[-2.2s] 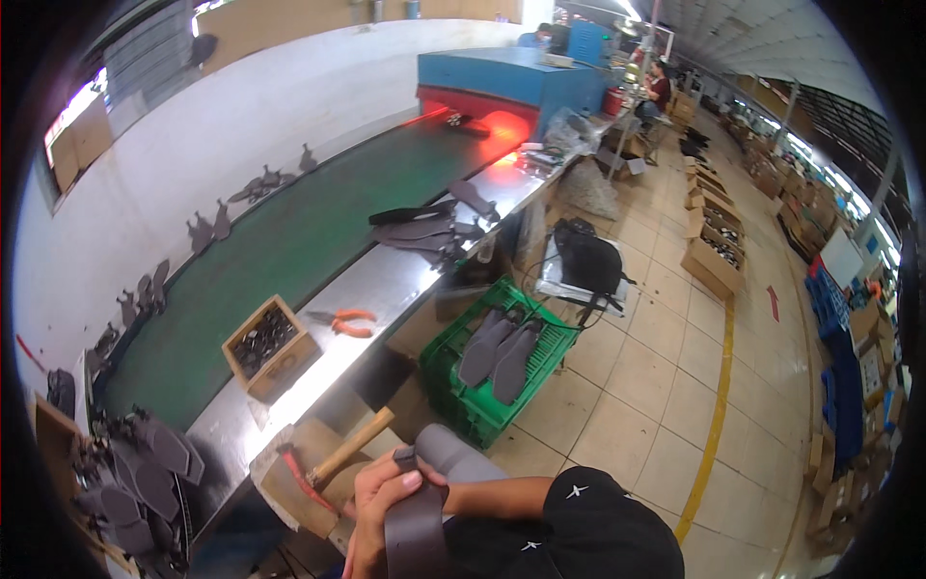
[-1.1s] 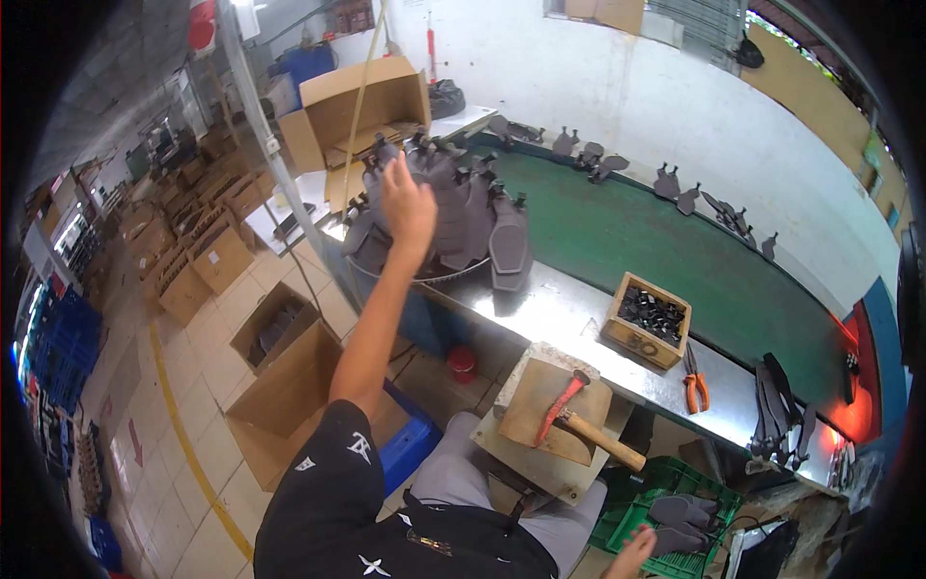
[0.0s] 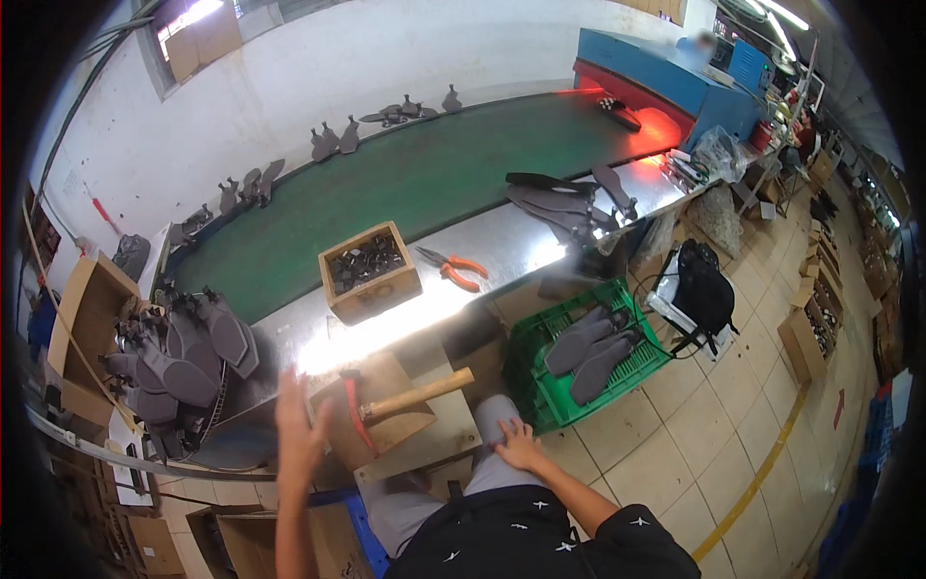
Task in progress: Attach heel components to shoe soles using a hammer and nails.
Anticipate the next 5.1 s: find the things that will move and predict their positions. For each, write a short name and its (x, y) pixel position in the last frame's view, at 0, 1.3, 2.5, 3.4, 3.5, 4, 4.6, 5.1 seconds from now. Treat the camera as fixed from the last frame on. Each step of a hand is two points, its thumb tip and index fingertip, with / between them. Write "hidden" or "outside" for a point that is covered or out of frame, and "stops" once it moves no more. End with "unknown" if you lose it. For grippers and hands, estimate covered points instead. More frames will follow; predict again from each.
red-headed hammer with wooden handle: (391, 405) (391, 405) (578, 432) (530, 399) (528, 397) (561, 352) (494, 363) (394, 324)
gray heeled shoe sole: hidden (290, 406) (388, 432) (373, 422) (373, 422) (373, 422) (373, 422) (385, 436)
small black heel tip: hidden hidden hidden hidden hidden (392, 320) (391, 406) (348, 368)
left hand: (324, 404)/(305, 375) (283, 379)/(240, 347) (356, 352)/(319, 333) (338, 250)/(337, 245) (330, 258)/(327, 255) (375, 328)/(383, 317) (376, 419)/(399, 410) (360, 372)/(353, 360)
right hand: (492, 444)/(503, 422) (353, 388)/(328, 347) (556, 438)/(558, 450) (541, 426)/(538, 407) (534, 418)/(531, 400) (503, 381)/(493, 362) (399, 419)/(398, 399) (365, 372)/(364, 361)

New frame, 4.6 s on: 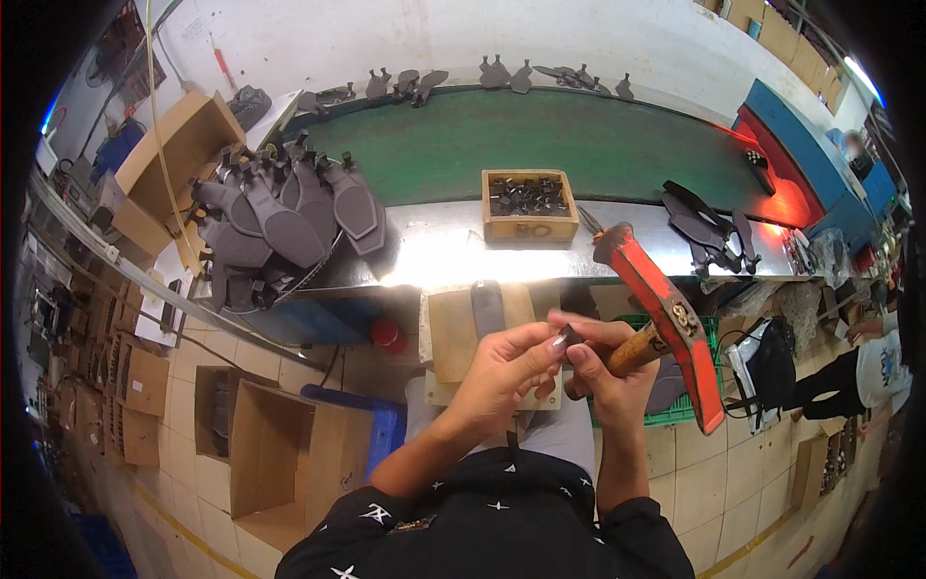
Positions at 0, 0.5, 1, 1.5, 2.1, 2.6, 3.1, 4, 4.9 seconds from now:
red-headed hammer with wooden handle: (651, 336) (542, 264) (488, 273) (474, 287) (468, 289) (491, 263) (512, 292) (536, 279) (501, 342)
gray heeled shoe sole: (489, 321) (489, 365) (497, 371) (498, 377) (499, 377) (498, 376) (500, 376) (507, 378) (529, 498)
small black heel tip: (569, 336) (491, 284) hidden hidden hidden (489, 287) (491, 291) (496, 299) (567, 442)
left hand: (552, 342)/(569, 343) (490, 294)/(485, 280) (480, 301)/(479, 283) (479, 301)/(472, 284) (479, 299)/(470, 283) (478, 299)/(476, 286) (479, 302)/(479, 287) (489, 314)/(480, 292) (536, 446)/(554, 468)
right hand: (572, 351)/(576, 332) (513, 295)/(513, 284) (494, 296)/(491, 279) (495, 296)/(491, 283) (496, 296)/(485, 288) (495, 287)/(497, 279) (522, 332)/(524, 307) (544, 314)/(541, 298) (560, 407)/(519, 432)

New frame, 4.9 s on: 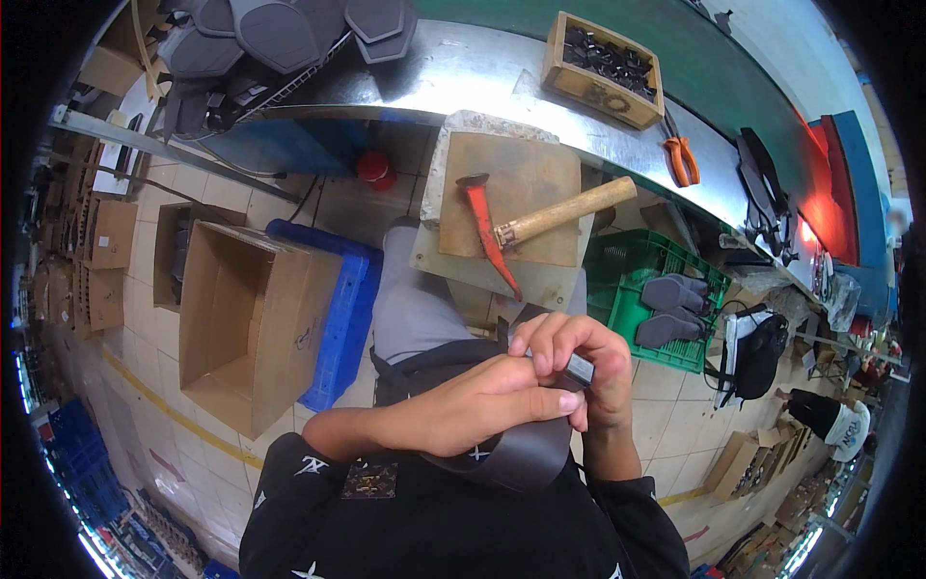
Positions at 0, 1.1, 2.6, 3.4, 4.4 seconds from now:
red-headed hammer with wooden handle: (532, 224) (532, 224) (644, 265) (702, 312) (534, 134)
gray heeled shoe sole: (528, 441) (414, 156) (439, 53) stops
gray heeled shoe sole: hidden (767, 233) (471, 244) (488, 254) (500, 264)
small black heel tip: (577, 371) hidden outside stops
small black heel tip: hidden hidden hidden (664, 105) (502, 159)
left hand: (574, 400)/(579, 426) (453, 122)/(465, 107) (493, 180)/(443, 127) (660, 91)/(651, 97) (506, 177)/(504, 150)
right hand: (634, 368)/(551, 368) (779, 235)/(783, 239) (617, 288)/(624, 293) (667, 297)/(662, 283) (526, 165)/(525, 145)

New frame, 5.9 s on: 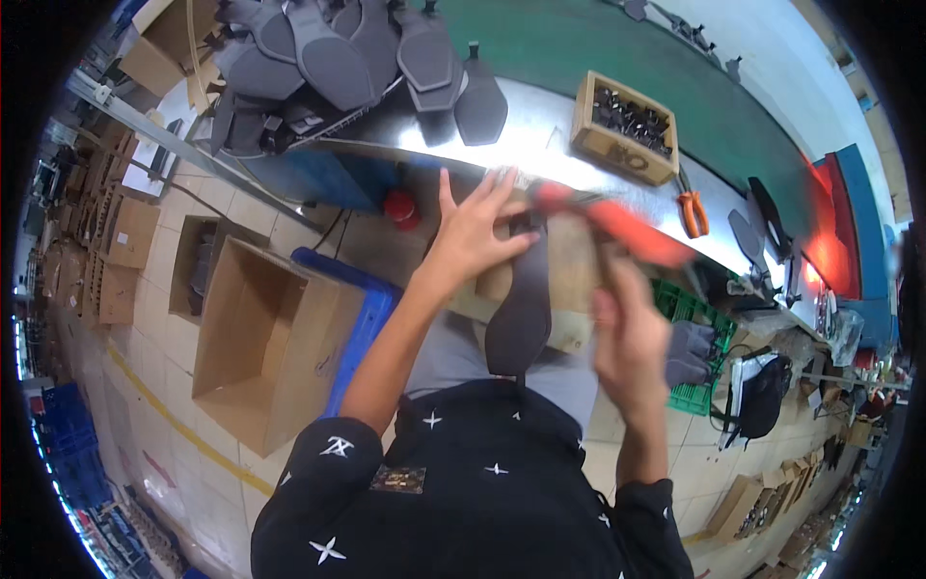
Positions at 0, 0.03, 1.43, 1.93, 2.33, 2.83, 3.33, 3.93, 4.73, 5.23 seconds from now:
red-headed hammer with wooden handle: (608, 243) (668, 246) (550, 289) (550, 289) (550, 289) (550, 289) (550, 289) (657, 375) (674, 364) (754, 305)
gray heeled shoe sole: (521, 311) (518, 312) (519, 534) (542, 464) (488, 87) hidden hidden (484, 98) stops
gray heeled shoe sole: (767, 214) (767, 214) (767, 214) (767, 214) (767, 214) (772, 202) (759, 257) (528, 293) (553, 329) (553, 329)
small black heel tip: (524, 223) (524, 221) (596, 484) hidden hidden hidden hidden (509, 53) stops
left hand: (529, 236)/(514, 171) (529, 240)/(516, 177) (562, 515)/(567, 505) (578, 434)/(585, 422) (497, 70)/(481, 35) (603, 125)/(614, 102) (632, 154)/(627, 73) (525, 197)/(512, 178) (592, 89)/(578, 76) (653, 267)/(649, 262)
right hand: (607, 296)/(619, 261) (629, 299)/(640, 266) (602, 509)/(580, 466) (623, 393)/(601, 353) (773, 294)/(774, 297) (770, 201)/(761, 208) (781, 256)/(719, 187) (632, 389)/(641, 373) (648, 361)/(645, 353) (683, 305)/(679, 273)

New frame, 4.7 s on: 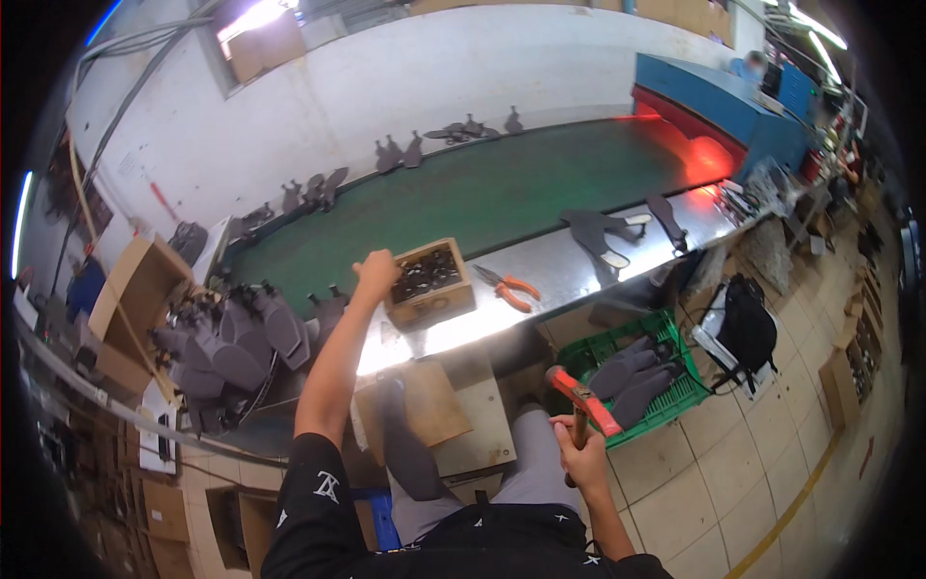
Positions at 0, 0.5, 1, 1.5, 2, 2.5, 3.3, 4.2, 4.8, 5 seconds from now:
red-headed hammer with wooden handle: (582, 413) (466, 363) (432, 410) (404, 341) (377, 384) (376, 378) (377, 392) (418, 376) (417, 425) (417, 425)
gray heeled shoe sole: (408, 449) (408, 449) (408, 449) (417, 447) (426, 454) (432, 452) (428, 453) (415, 462) (431, 556) (448, 568)
small black heel tip: hidden (404, 394) (396, 432) (395, 373) hidden hidden (385, 393) (393, 421) (421, 498) (439, 509)
left hand: (401, 271)/(389, 269) (380, 399)/(392, 394) (381, 436)/(399, 426) (400, 377)/(394, 366) (391, 394)/(384, 379) (395, 396)/(392, 381) (401, 406)/(387, 372) (394, 441)/(398, 425) (421, 514)/(451, 528) (436, 528)/(471, 545)
right hand: (559, 427)/(554, 423) (433, 401)/(427, 382) (399, 445)/(396, 425) (404, 370)/(401, 360) (401, 390)/(388, 376) (402, 389)/(392, 375) (405, 418)/(398, 391) (438, 402)/(429, 379) (416, 489)/(407, 497) (429, 492)/(427, 513)

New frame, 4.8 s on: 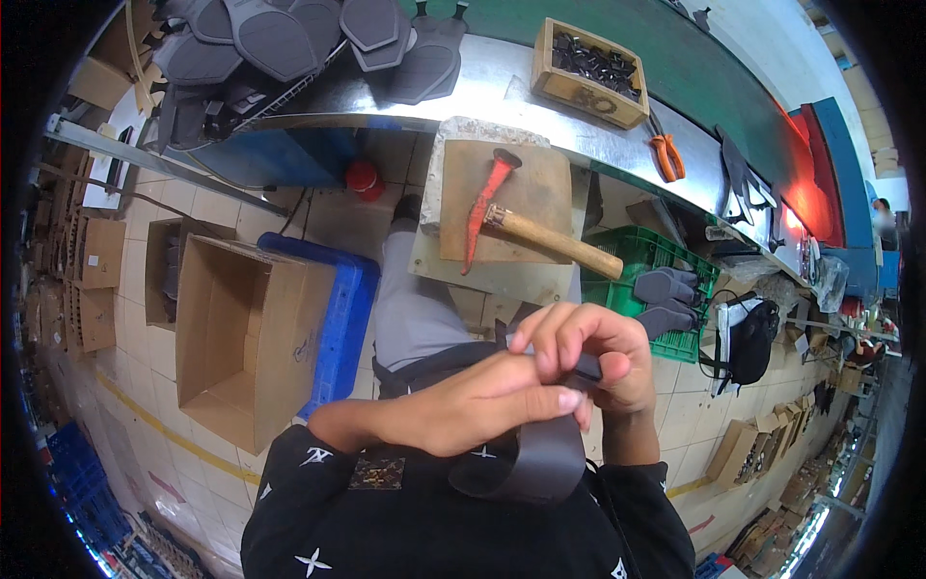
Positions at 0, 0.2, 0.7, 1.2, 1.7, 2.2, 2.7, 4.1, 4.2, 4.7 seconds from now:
red-headed hammer with wooden handle: (524, 229) (524, 229) (524, 229) (524, 229) (524, 229) (524, 229) (524, 229) hidden hidden (636, 273)
gray heeled shoe sole: (538, 452) (558, 473) (605, 424) (528, 160) (708, 297) (659, 292) (633, 267) hidden hidden (498, 69)
gray heeled shoe sole: (735, 177) (735, 177) (735, 177) (735, 177) (735, 177) (735, 177) (735, 177) hidden hidden (444, 230)
small black heel tip: (584, 371) (600, 395) (634, 347) (706, 343) (767, 338) hidden hidden hidden hidden hidden
left hand: (578, 398)/(584, 419) (581, 420)/(587, 444) (611, 384)/(620, 333) (579, 168)/(592, 124) (623, 329)/(701, 290) (605, 312)/(669, 287) (592, 279)/(650, 267) (595, 176)/(608, 87) (561, 177)/(554, 79) (502, 145)/(473, 101)
right hand: (630, 375)/(551, 357) (658, 391)/(576, 394) (673, 364)/(605, 336) (766, 235)/(759, 209) (759, 357)/(778, 303) (716, 324)/(736, 309) (697, 302)/(706, 278) (575, 204)/(632, 152) (545, 243)/(596, 182) (607, 322)/(618, 321)

